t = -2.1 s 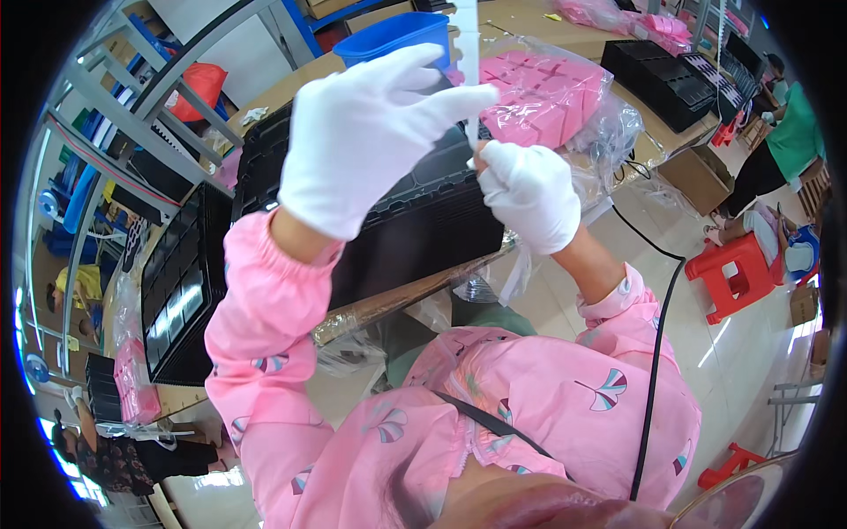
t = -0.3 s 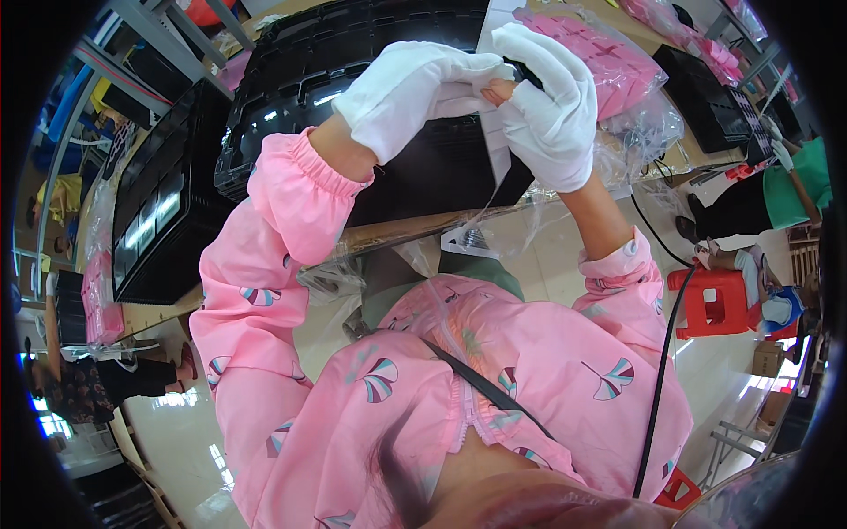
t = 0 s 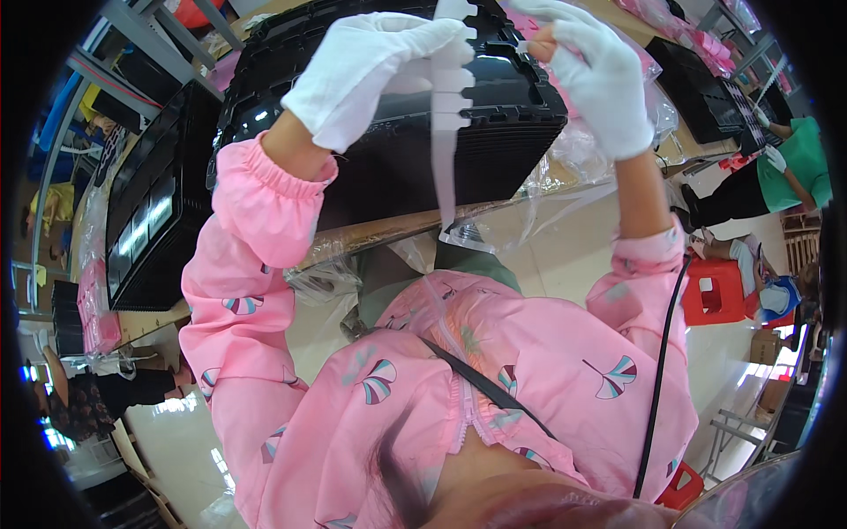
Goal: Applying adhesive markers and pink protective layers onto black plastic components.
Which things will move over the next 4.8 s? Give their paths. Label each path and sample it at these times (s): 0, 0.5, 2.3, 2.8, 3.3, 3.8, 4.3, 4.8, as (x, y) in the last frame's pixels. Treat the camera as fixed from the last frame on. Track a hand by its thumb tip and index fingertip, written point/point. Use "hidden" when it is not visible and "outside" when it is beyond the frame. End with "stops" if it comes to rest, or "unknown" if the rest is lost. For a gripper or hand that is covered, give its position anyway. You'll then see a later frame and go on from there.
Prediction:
long white sticker strip: (447, 99) (433, 111) (455, 119) (445, 103) (541, 41) (523, 49) (468, 91) (454, 98)
small white adhesive tab: (523, 48) (520, 79) hidden hidden hidden hidden hidden hidden
small white adhesive tab: hidden hidden hidden hidden (265, 117) (249, 140) (252, 135) (256, 130)
left hand: (449, 25)/(464, 46) (449, 29)/(456, 50) (480, 37)/(475, 60) (457, 33)/(459, 48) (525, 74)/(530, 98) (504, 91)/(506, 112) (477, 46)/(486, 55) (471, 12)/(475, 24)
right hand: (538, 47)/(531, 33) (522, 71)/(502, 66) (464, 81)/(460, 64) (481, 80)/(471, 69) (292, 93)/(296, 94) (278, 119)/(281, 118) (351, 5)/outside (471, 78)/(470, 51)

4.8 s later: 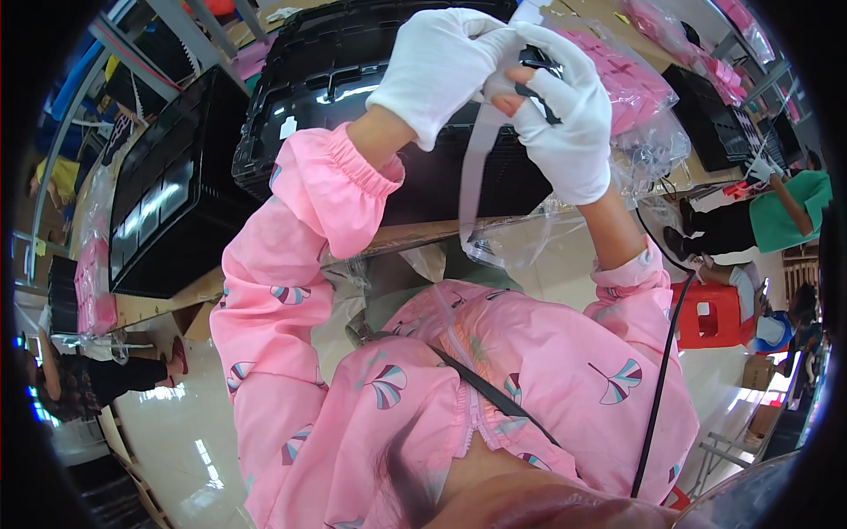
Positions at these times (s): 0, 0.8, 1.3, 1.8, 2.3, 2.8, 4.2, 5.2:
long white sticker strip: (490, 116) (454, 58) (433, 39) (434, 41) (439, 56) (459, 78) (695, 102) (695, 102)
small white adhesive tab: hidden outside (494, 10) (497, 10) (490, 6) stops
left hand: (514, 35)/(515, 46) outside/(463, 14) (440, 3)/(441, 17) (441, 5)/(442, 18) (448, 1)/(444, 17) (460, 5)/(465, 20) (272, 127)/(269, 109) (284, 118)/(292, 107)
right hand: (508, 99)/(512, 73) outside (499, 5)/(497, 7) (500, 5)/(498, 8) outside (475, 71)/(477, 37) (327, 21)/(330, 23) (403, 5)/outside

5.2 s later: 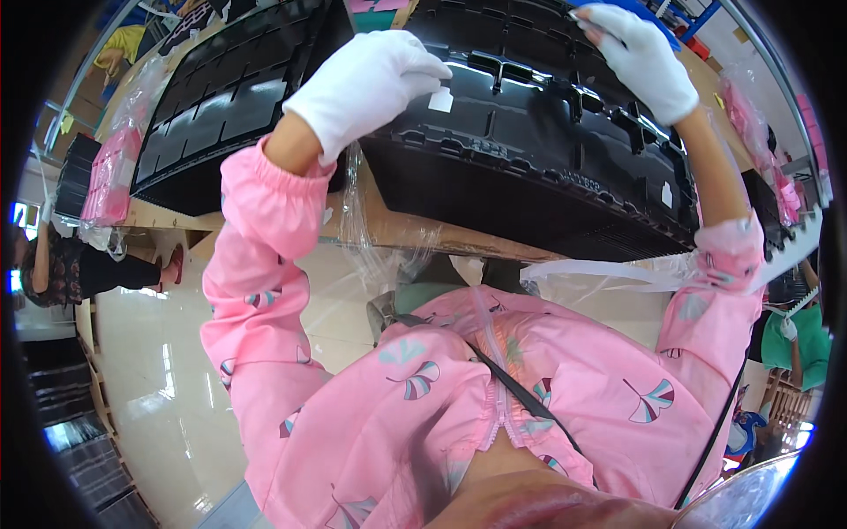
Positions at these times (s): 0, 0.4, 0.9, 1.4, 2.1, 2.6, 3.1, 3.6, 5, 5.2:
left hand: (431, 83)/(442, 74) (426, 48)/(432, 46) outside (366, 0)/outside (371, 2)/outside (373, 4)/outside (377, 7)/outside (373, 9)/outside (427, 24)/(457, 12) (486, 28)/(508, 24)
right hand: (591, 31)/(582, 15) (586, 87)/(574, 77) (455, 77)/(453, 77) (458, 81)/(455, 82) (466, 81)/(460, 83) (471, 78)/(465, 77) (469, 81)/(460, 78) (471, 85)/(463, 78) (472, 40)/(471, 39) (508, 43)/(505, 34)

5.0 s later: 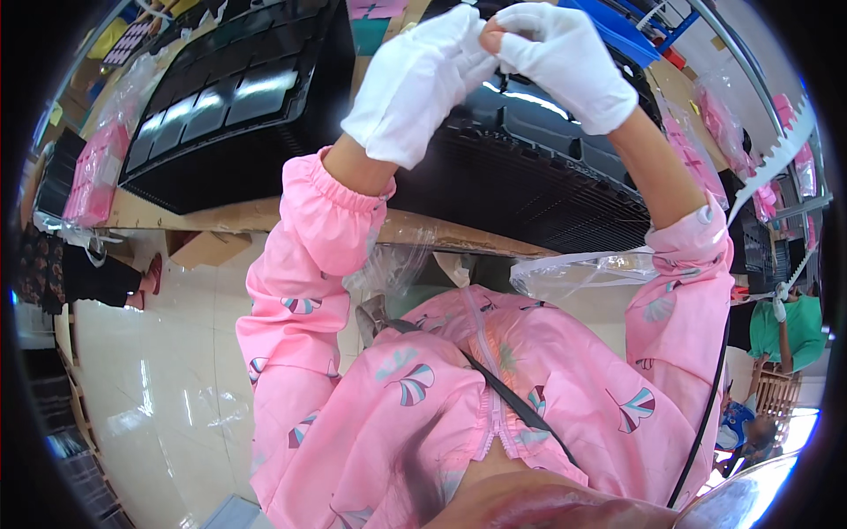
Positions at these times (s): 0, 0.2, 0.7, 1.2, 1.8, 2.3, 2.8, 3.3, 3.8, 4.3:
small white adhesive tab: hidden hidden (637, 184) (637, 189) (639, 192) (641, 189) (640, 191) (647, 144) (649, 167) (650, 190)
left hand: (454, 21)/(477, 14) (502, 31)/(518, 29) (599, 38)/(601, 39) (612, 67)/(613, 69) (611, 77)/(612, 79) (613, 83)/(613, 84) (616, 88)/(615, 90) (623, 101)/(626, 107) (607, 84)/(604, 92) (614, 94)/(606, 100)
right hand: (488, 41)/(485, 40) (518, 46)/(514, 39) (641, 173)/(639, 165) (643, 176)/(641, 176) (647, 181)/(644, 184) (650, 184)/(649, 183) (650, 194)/(651, 192) (654, 149)/(651, 147) (632, 73)/(627, 65) (616, 70)/(613, 67)

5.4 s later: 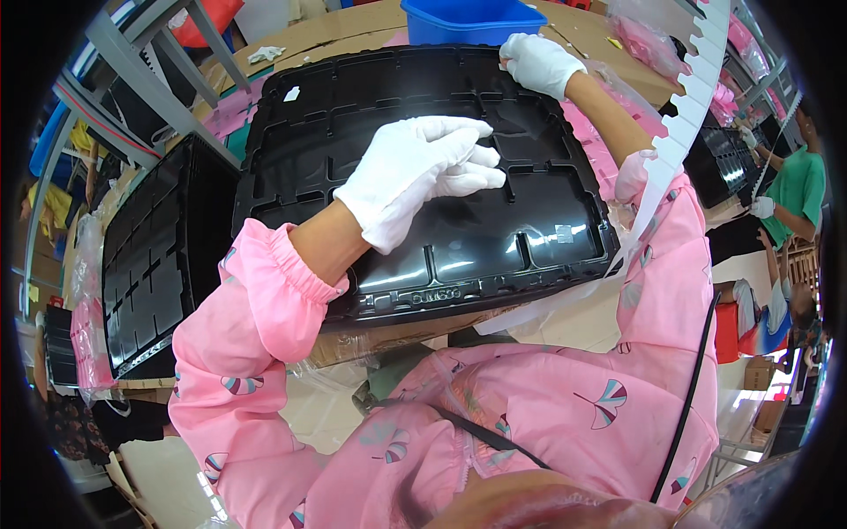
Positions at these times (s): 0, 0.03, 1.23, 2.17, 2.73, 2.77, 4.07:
small white adhesive tab: (291, 94) (291, 94) (291, 94) (289, 96) (275, 105) (274, 103) hidden
left hand: (475, 130)/(481, 132) (475, 131)/(481, 132) (408, 131)/(427, 133) (423, 141)/(442, 148) (426, 144)/(445, 150) (425, 143)/(443, 150) outside
right hand: (506, 61)/(507, 61) (507, 62)/(507, 62) (318, 72)/(318, 70) (304, 85)/(318, 76) (304, 81)/(306, 82) (305, 77)/(304, 78) (522, 125)/(520, 121)

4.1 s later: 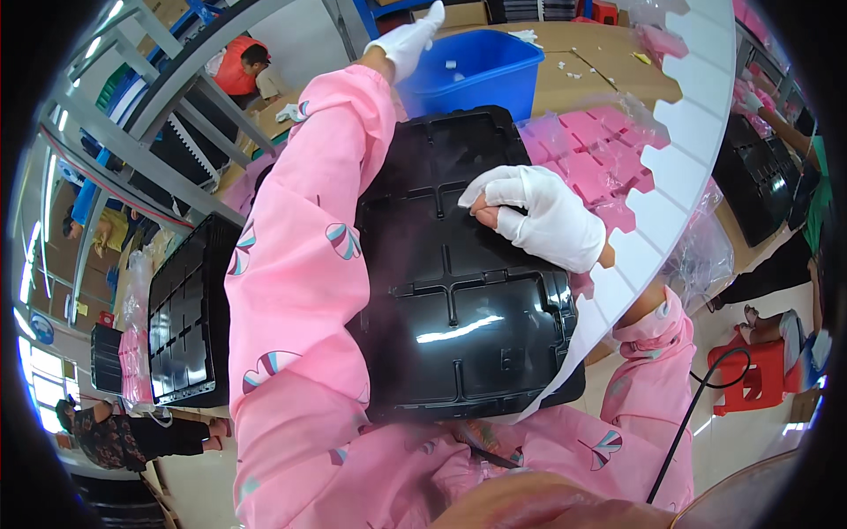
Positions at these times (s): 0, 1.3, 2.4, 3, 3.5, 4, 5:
pink slotted protective sheet: (593, 159) (611, 182) (460, 126) (383, 211) (385, 197) (304, 223) (291, 234)
curled white backing scrap: hidden hidden hidden (425, 272) (428, 272) (429, 262) (432, 245)
left hand: (438, 22)/(428, 40) (424, 113)/(438, 105) (419, 124)/(423, 111) (286, 202)/(292, 185) (308, 209)/(311, 199) (321, 229)/(322, 207) (333, 240)/(338, 218)
right hand: (487, 216)/(483, 213) (579, 164)/(578, 157) (505, 58)/(497, 62) (519, 215)/(494, 164) (436, 300)/(431, 277) (431, 277)/(430, 258) (438, 250)/(428, 231)

